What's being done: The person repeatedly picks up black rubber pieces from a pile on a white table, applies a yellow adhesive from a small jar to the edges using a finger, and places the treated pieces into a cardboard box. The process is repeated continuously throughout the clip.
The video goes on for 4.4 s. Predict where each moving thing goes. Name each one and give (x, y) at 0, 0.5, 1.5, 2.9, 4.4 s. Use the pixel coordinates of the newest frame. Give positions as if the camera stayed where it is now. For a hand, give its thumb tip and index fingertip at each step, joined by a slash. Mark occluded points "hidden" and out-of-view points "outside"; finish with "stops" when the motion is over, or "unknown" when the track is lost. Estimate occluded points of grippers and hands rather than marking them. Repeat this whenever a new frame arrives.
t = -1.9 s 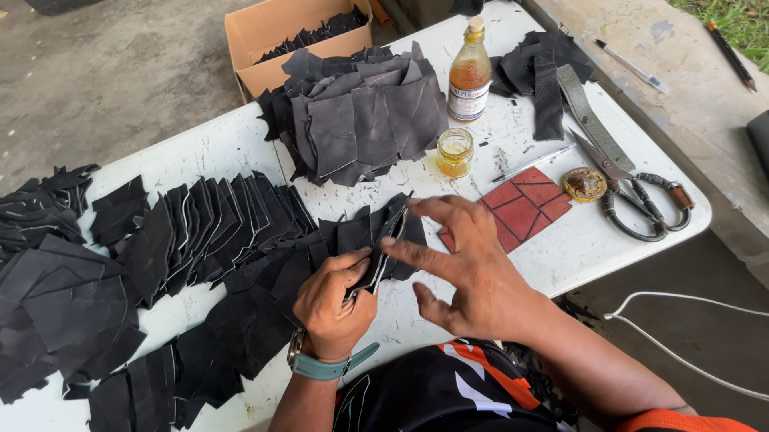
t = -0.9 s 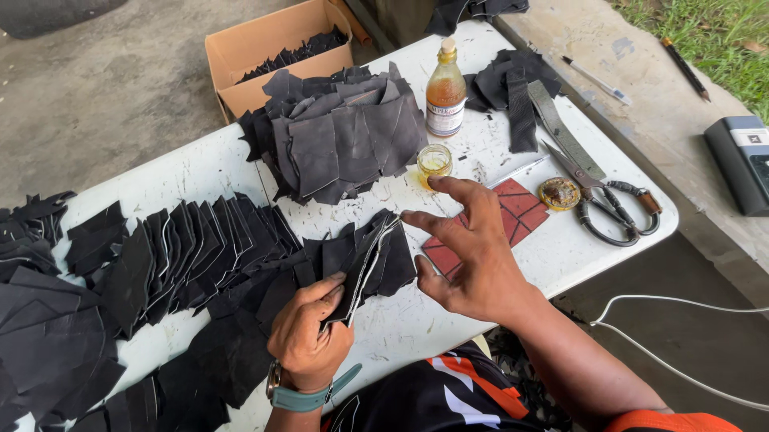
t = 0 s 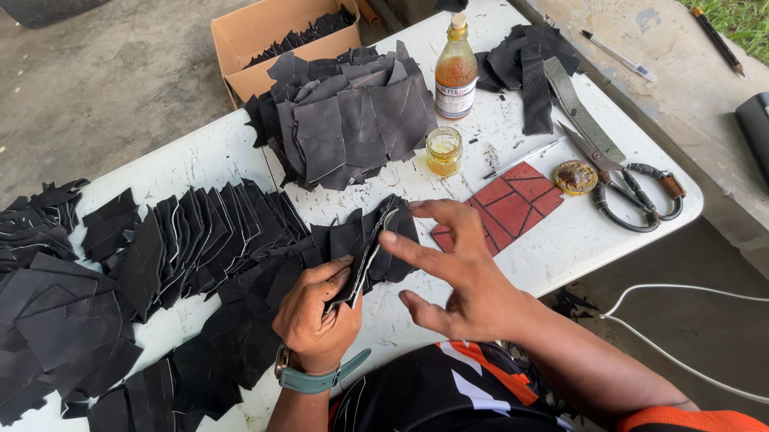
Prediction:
bunch of black rubber pieces: (370, 252) (368, 252) (181, 336) (136, 265) (155, 254)
left hand: (355, 264)/(339, 284) (351, 266)/(336, 282) (179, 328)/(158, 315) (175, 232)/(157, 229) (341, 277)/(328, 265)
right hand: (405, 307)/(381, 257) (400, 330)/(364, 298) (411, 251)/(426, 157) (373, 287)/(357, 211) (403, 258)/(412, 184)

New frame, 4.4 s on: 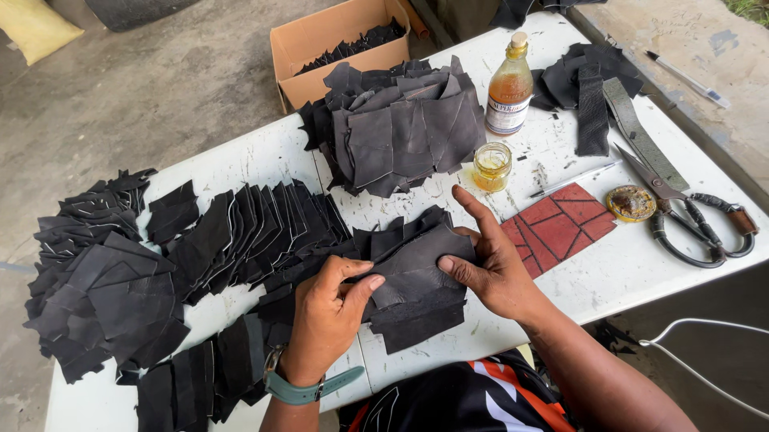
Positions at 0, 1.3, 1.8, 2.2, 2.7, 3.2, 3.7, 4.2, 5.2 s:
bunch of black rubber pieces: (415, 274) (421, 287) (418, 248) (422, 250) (435, 250) (436, 254) (413, 251) (420, 248) (425, 253)
left hand: (378, 279)/(366, 266) (400, 298)/(386, 276) (408, 270)/(394, 273) (414, 268)/(397, 274) (420, 262)/(406, 274) (419, 267)/(404, 278) (403, 269)/(388, 278) (405, 264)/(390, 272) (406, 273)/(395, 279)
right hand: (440, 266)/(455, 193) (443, 253)/(445, 200) (509, 197)/(491, 160) (521, 187)/(490, 163) (492, 275)/(476, 206) (482, 265)/(470, 208) (533, 191)/(509, 158) (536, 200)/(509, 171) (452, 350)/(414, 292)

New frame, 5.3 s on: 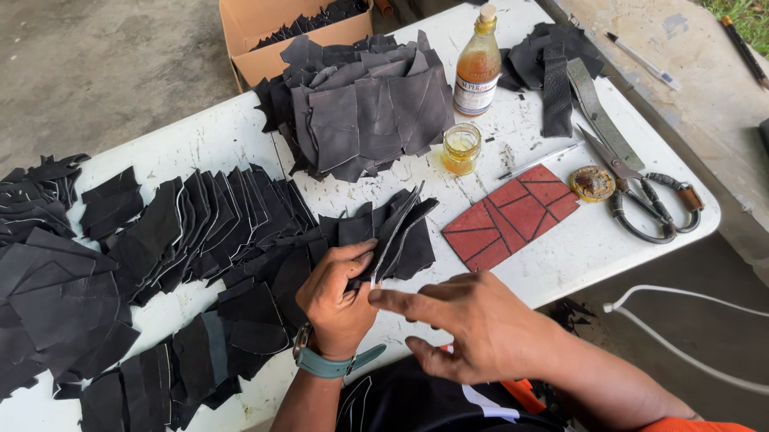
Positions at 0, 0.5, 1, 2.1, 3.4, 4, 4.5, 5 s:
bunch of black rubber pieces: (394, 236) (386, 240) (380, 233) (371, 234) (385, 242) (370, 236) (382, 234) (390, 236)
left hand: (369, 255)/(360, 265) (365, 255)/(355, 274) (364, 257)/(347, 268) (363, 252)/(339, 272) (375, 257)/(352, 275) (358, 251)/(338, 270) (368, 250)/(350, 265) (375, 254)/(355, 269)
right hand: (415, 334)/(375, 280) (428, 284)/(404, 216) (408, 333)/(371, 275) (484, 166)/(453, 145) (445, 269)/(420, 205) (487, 161)/(452, 146) (475, 258)/(444, 194) (438, 293)/(401, 236)

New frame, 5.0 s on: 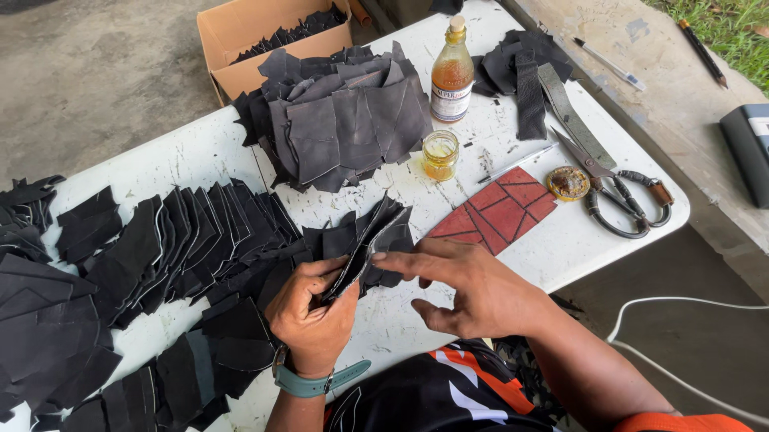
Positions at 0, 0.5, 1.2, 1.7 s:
right hand: (420, 301)/(379, 246) (410, 324)/(362, 268) (400, 304)/(351, 269) (407, 278)/(359, 246)

